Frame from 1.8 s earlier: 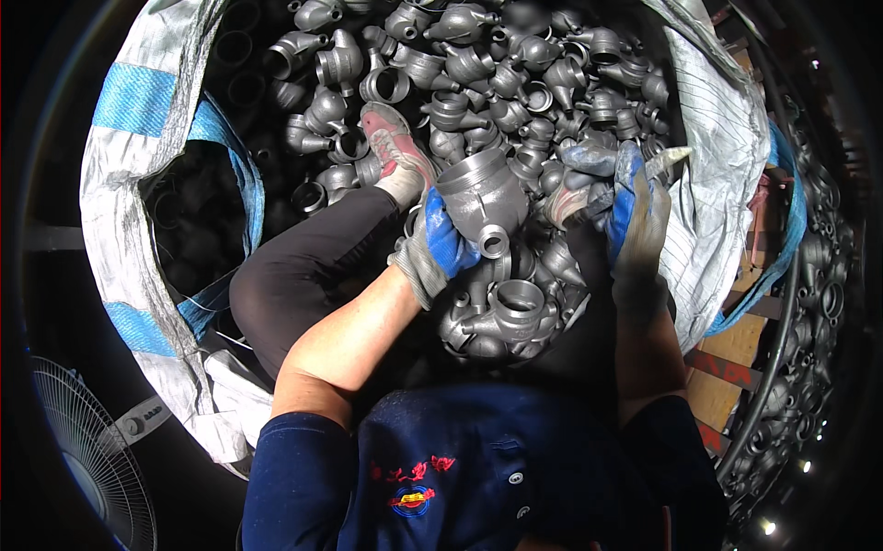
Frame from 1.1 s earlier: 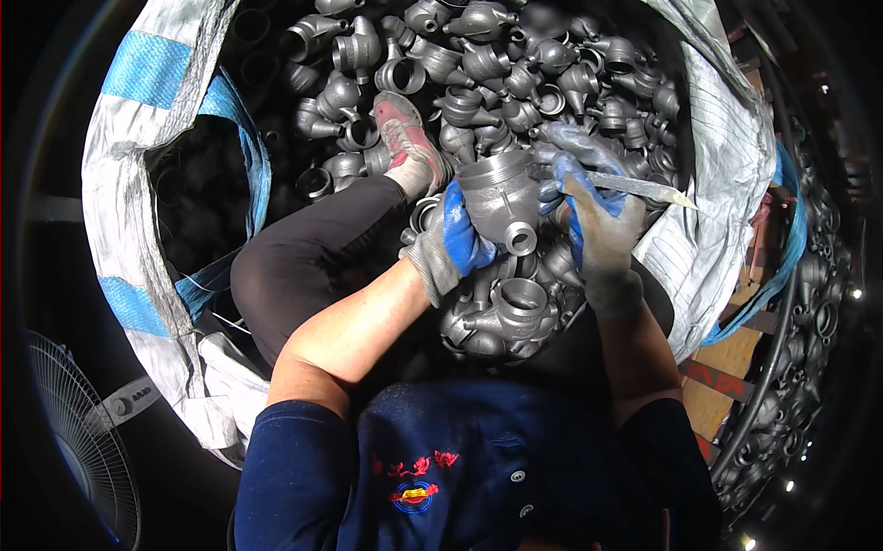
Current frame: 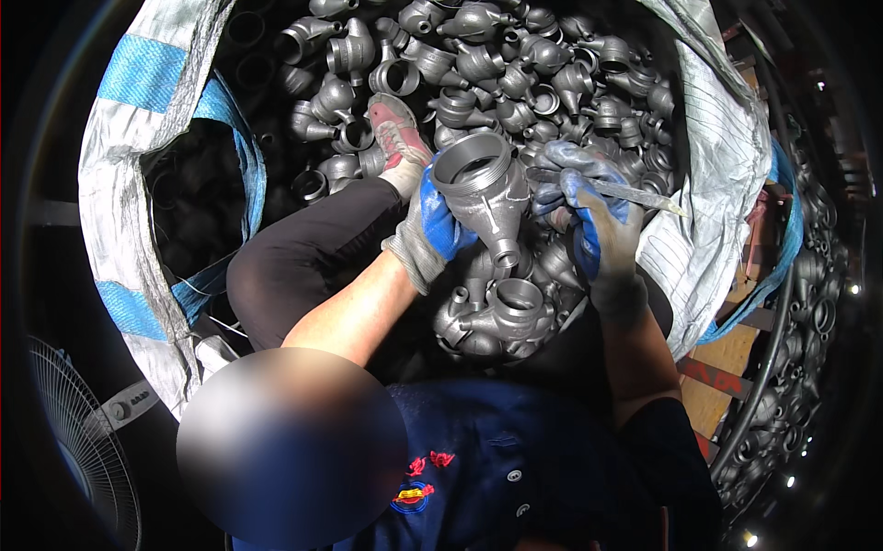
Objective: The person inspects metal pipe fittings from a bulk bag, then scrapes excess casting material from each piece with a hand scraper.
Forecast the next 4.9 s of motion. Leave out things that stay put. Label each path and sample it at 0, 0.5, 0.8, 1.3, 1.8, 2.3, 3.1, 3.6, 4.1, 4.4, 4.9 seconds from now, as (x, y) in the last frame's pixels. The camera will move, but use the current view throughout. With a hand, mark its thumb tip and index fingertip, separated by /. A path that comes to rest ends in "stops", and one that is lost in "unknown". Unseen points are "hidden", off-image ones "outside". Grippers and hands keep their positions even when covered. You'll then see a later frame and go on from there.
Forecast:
gray metal pipe fitting: (486, 193) (486, 167) (474, 109) (300, 257) (203, 465) (218, 436) hidden hidden hidden hidden hidden
flat metal hand scraper: (625, 194) (594, 158) (576, 138) (465, 169) (330, 222) (415, 200) (442, 226) (595, 210) (539, 128) (509, 93) (469, 51)
gray metal pipe fitting: (395, 76) (395, 76) (395, 76) (395, 76) (395, 76) (395, 76) (395, 76) (395, 76) (395, 76) (391, 75) (427, 68)
left hand: (451, 145)/(491, 144) (437, 119)/(470, 114) (448, 118)/(418, 75) (220, 229)/(204, 200) (203, 491)/(193, 478) (221, 453)/(218, 446) (156, 469)/(152, 443) (287, 201)/(302, 142) (300, 100)/(336, 85) stops
right hand: (569, 189)/(565, 161) (583, 189)/(555, 177) (569, 186)/(540, 168) (491, 180)/(464, 184) (365, 275)/(323, 245) (415, 232)/(390, 223) (441, 266)/(419, 252) (575, 249)/(554, 234) (466, 146)/(463, 138) (391, 95)/(398, 94) (447, 74)/(450, 79)

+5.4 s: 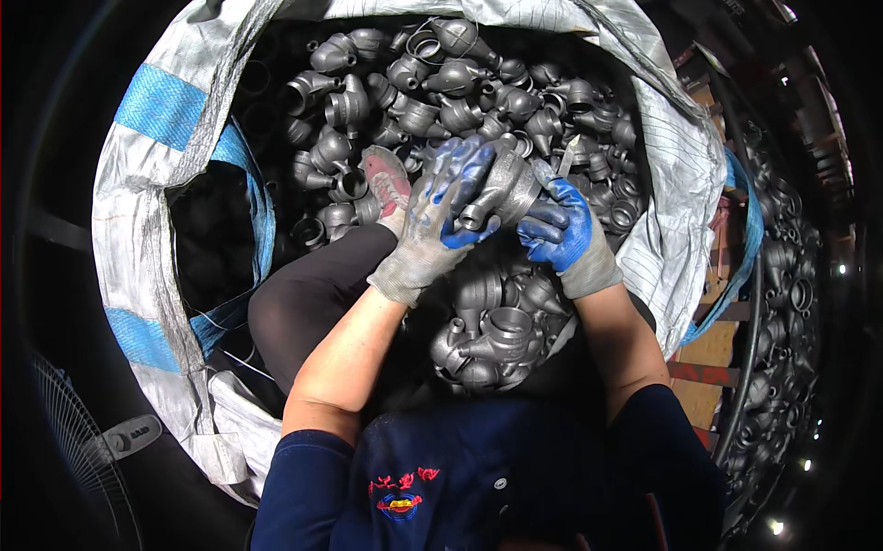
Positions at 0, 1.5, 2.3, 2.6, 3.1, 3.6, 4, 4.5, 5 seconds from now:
flat metal hand scraper: (566, 163) (549, 183) (539, 210) (545, 214) (543, 199) (584, 175) (589, 171) (592, 173) (595, 184)
gray metal pipe fitting: (502, 187) (464, 220) (443, 201) (447, 200) (445, 206) (481, 205) (491, 202) (506, 199) (522, 212)
left hand: (492, 213)/(487, 153) (436, 185)/(464, 178) (407, 180)/(442, 170) (408, 182)/(447, 172) (431, 189)/(445, 173) (424, 190)/(444, 178) (429, 190)/(441, 181) (443, 208)/(448, 184) (441, 215)/(454, 200)
right hand: (547, 172)/(537, 169) (523, 226)/(507, 202) (502, 234)/(491, 217) (504, 238)/(493, 216) (499, 236)/(504, 199) (540, 230)/(541, 194) (568, 197)/(546, 183) (566, 197)/(549, 183) (556, 203)/(556, 186)

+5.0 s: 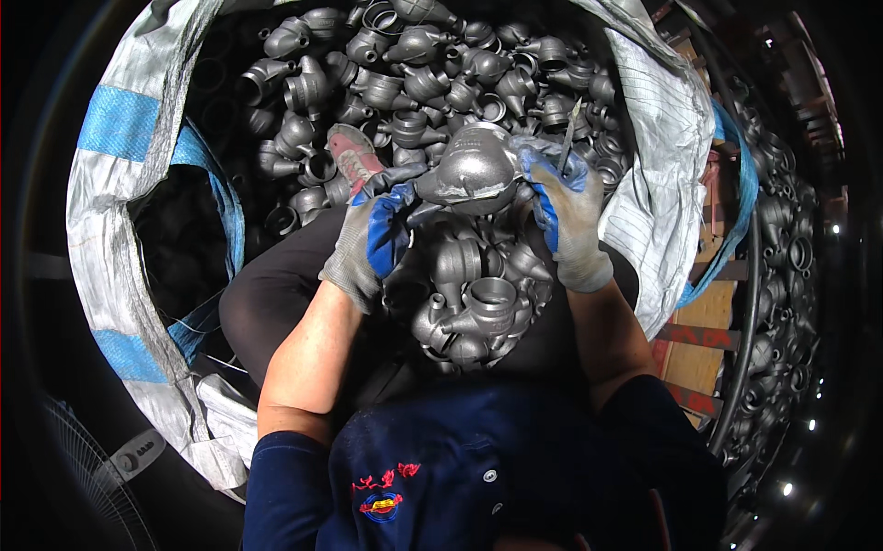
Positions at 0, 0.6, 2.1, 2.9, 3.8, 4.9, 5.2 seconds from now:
flat metal hand scraper: (568, 138) (578, 132) (556, 125) (512, 168) (555, 148) (547, 155) (535, 161)
gray metal pipe fitting: (472, 171) (471, 161) (454, 224) (416, 155) (443, 159) (471, 162) (465, 169)
left hand: (405, 187)/(418, 169) (408, 198)/(415, 174) (411, 167)/(464, 168) (362, 141)/(392, 117) (384, 144)/(417, 133) (412, 163)/(422, 139) (406, 160)/(417, 136)
right hand: (526, 161)/(526, 144) (534, 164)/(526, 144) (525, 146)/(497, 150) (478, 208)/(454, 204) (534, 168)/(517, 176) (545, 170)/(519, 174) (540, 175)/(505, 177)

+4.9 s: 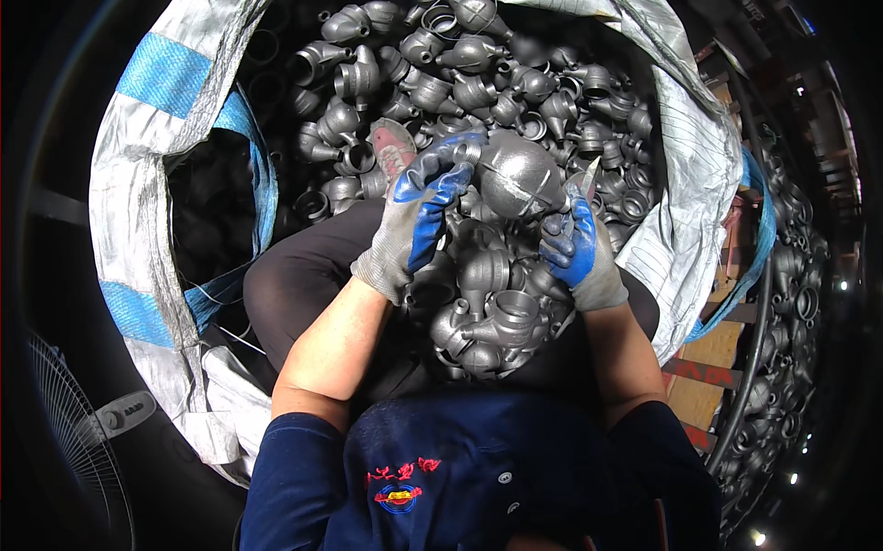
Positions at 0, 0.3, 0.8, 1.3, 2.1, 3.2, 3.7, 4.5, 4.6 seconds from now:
flat metal hand scraper: (588, 180) (576, 184) (568, 184) (567, 179) (601, 175) (533, 220) (496, 287) hidden hidden
gray metal pipe fitting: (519, 176) (512, 182) (506, 192) (506, 198) (495, 220) (491, 256) (479, 284) stops
left hand: (468, 167)/(479, 146) (464, 164)/(475, 143) (470, 188)/(483, 151) (469, 198)/(487, 154) (465, 184)/(484, 170) (448, 255)/(459, 230) (450, 308)/(439, 268) (454, 211)/(462, 176) (445, 204)/(453, 174)
right hand: (584, 194)/(560, 194) (578, 198)/(546, 195) (563, 197)/(530, 205) (548, 201)/(526, 194) (535, 166)/(530, 144) (528, 255)/(513, 244) (511, 266)/(505, 258) (560, 114)/(568, 105) (556, 115)/(563, 106)

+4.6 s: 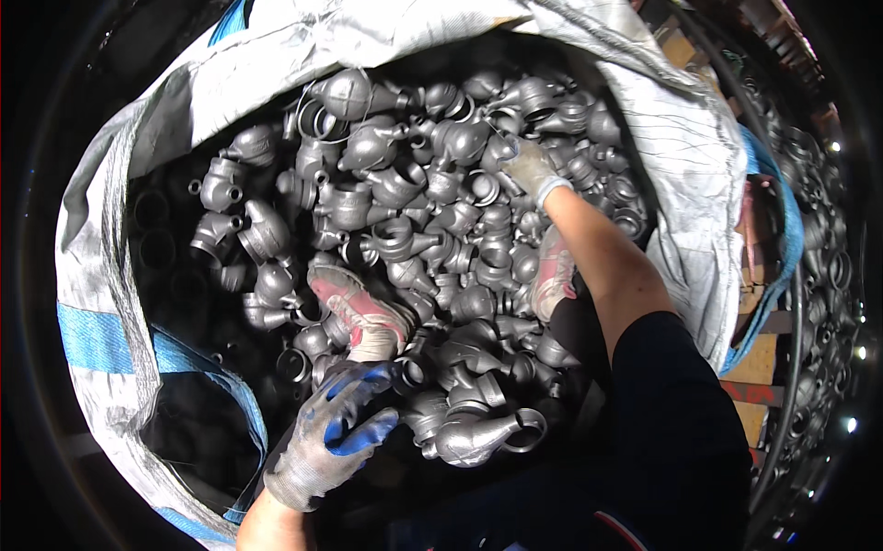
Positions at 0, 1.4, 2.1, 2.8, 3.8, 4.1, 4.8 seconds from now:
flat metal hand scraper: hidden (554, 277) (580, 246) (585, 265) (588, 255) (586, 252) (546, 253)
gray metal pipe fitting: (501, 153) (430, 346) (464, 336) (467, 356) (470, 338) (471, 335) (486, 336)
left hand: (395, 419)/(390, 378) (385, 343)/(394, 306) (392, 342)/(406, 326) (396, 330)/(419, 340) (392, 338)/(442, 331) (384, 330)/(440, 330) (426, 376)/(427, 362)
right hand: (502, 161)/(507, 143) (522, 331)/(502, 300) (546, 322)/(537, 280) (557, 303)/(533, 282) (548, 327)/(542, 280) (546, 314)/(539, 273) (550, 270)/(531, 281)

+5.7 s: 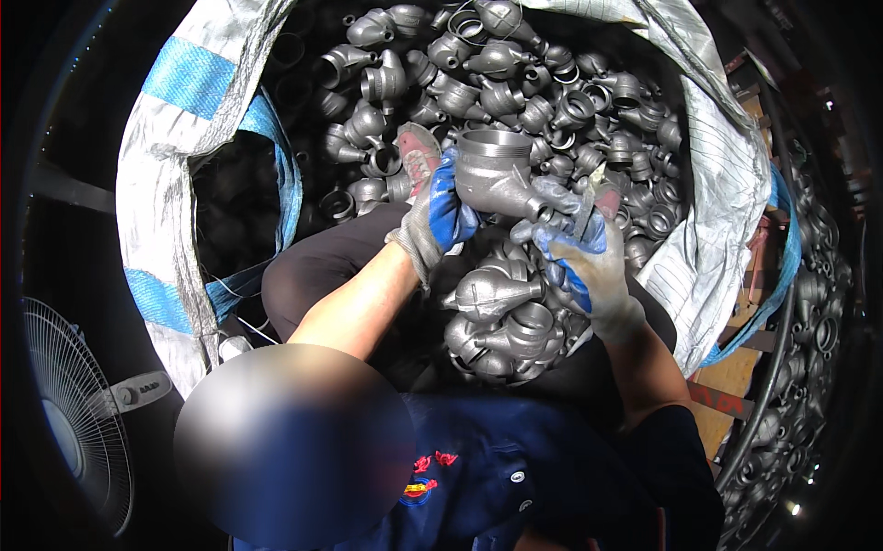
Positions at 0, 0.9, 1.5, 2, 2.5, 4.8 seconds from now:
flat metal hand scraper: (586, 204) (589, 191) (552, 202) (575, 202) (578, 187) (588, 203)
gray metal pipe fitting: (498, 175) (494, 184) (500, 201) (504, 203) (498, 203) (533, 184)
left hand: (438, 136)/(507, 147) (461, 133)/(485, 114) (465, 155)/(496, 127) (476, 142)/(507, 142) (466, 142)/(500, 146) (484, 167)/(495, 151)
right hand: (546, 237)/(541, 196) (542, 231)/(550, 195) (540, 249)/(536, 219) (543, 242)/(541, 211) (559, 241)/(544, 214) (595, 221)/(558, 219)

